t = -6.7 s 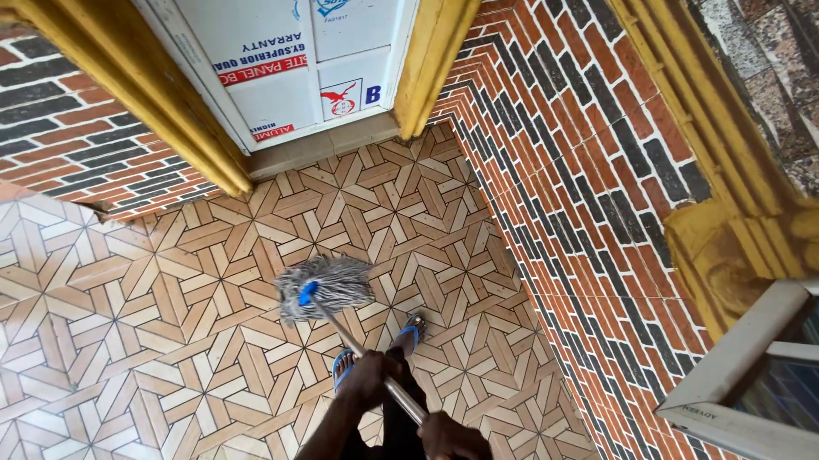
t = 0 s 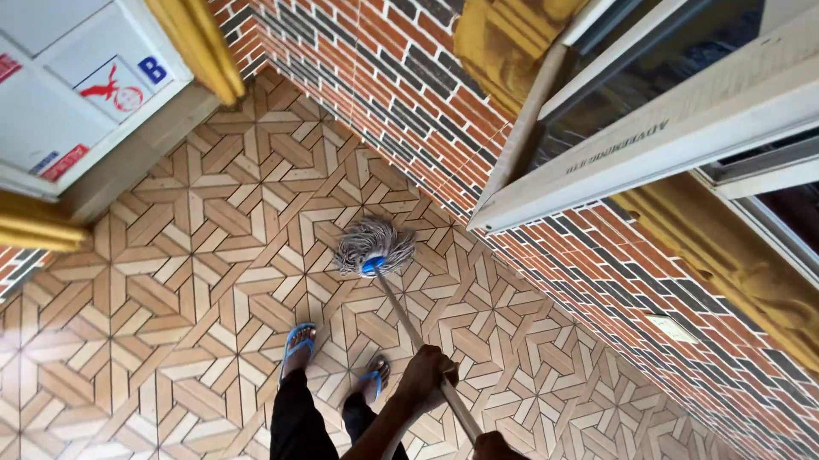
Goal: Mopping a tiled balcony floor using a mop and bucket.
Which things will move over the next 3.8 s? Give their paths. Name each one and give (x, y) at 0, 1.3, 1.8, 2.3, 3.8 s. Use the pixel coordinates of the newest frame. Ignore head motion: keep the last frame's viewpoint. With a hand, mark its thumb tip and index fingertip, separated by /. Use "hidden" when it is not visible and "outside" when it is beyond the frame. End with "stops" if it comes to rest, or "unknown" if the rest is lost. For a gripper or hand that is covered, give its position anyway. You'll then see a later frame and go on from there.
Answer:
string mop with blue cap and long handle: (402, 316) (248, 438) (284, 413) (383, 369) (495, 296)
left hand: (455, 378)/(443, 380) (346, 430)/(341, 434) (366, 424)/(360, 427) (438, 389)/(433, 388) (512, 360)/(512, 357)

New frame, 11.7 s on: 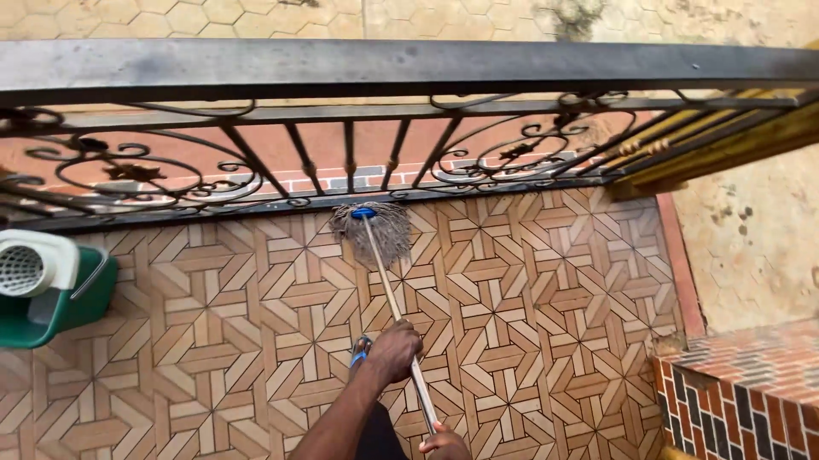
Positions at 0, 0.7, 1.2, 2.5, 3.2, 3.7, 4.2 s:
string mop with blue cap and long handle: (386, 285) (200, 264) (295, 265) (346, 337) (206, 378) (258, 428) (244, 440)
left hand: (422, 353)/(408, 356) (278, 318)/(267, 323) (330, 324)/(311, 331) (382, 398)/(362, 402) (272, 423)/(255, 427) outside outside

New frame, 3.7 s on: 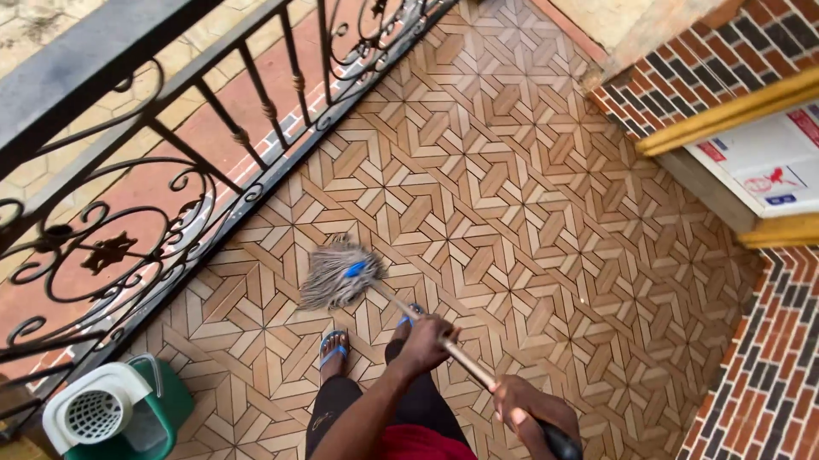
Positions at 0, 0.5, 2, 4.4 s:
string mop with blue cap and long handle: (399, 304) (393, 321) (504, 326) (497, 302)
left hand: (457, 334)/(443, 345) (431, 371)/(414, 377) (513, 386)/(500, 391) (500, 358)/(495, 361)
right hand: (518, 408)/(524, 429) outside outside (472, 415)/(469, 425)

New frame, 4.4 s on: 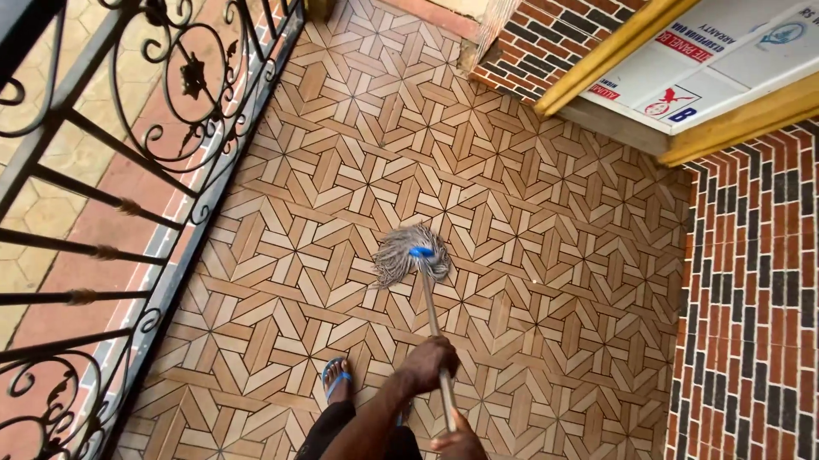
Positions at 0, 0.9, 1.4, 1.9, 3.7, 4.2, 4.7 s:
string mop with blue cap and long handle: (431, 312) (299, 288) (339, 322) (211, 338) (286, 398) (454, 410) (356, 427)
left hand: (451, 368)/(446, 374) (373, 323)/(374, 324) (400, 359)/(393, 364) (282, 357)/(280, 356) (372, 415)/(361, 424) outside outside
right hand: (442, 438)/(444, 447) (406, 424)/(414, 428) unknown

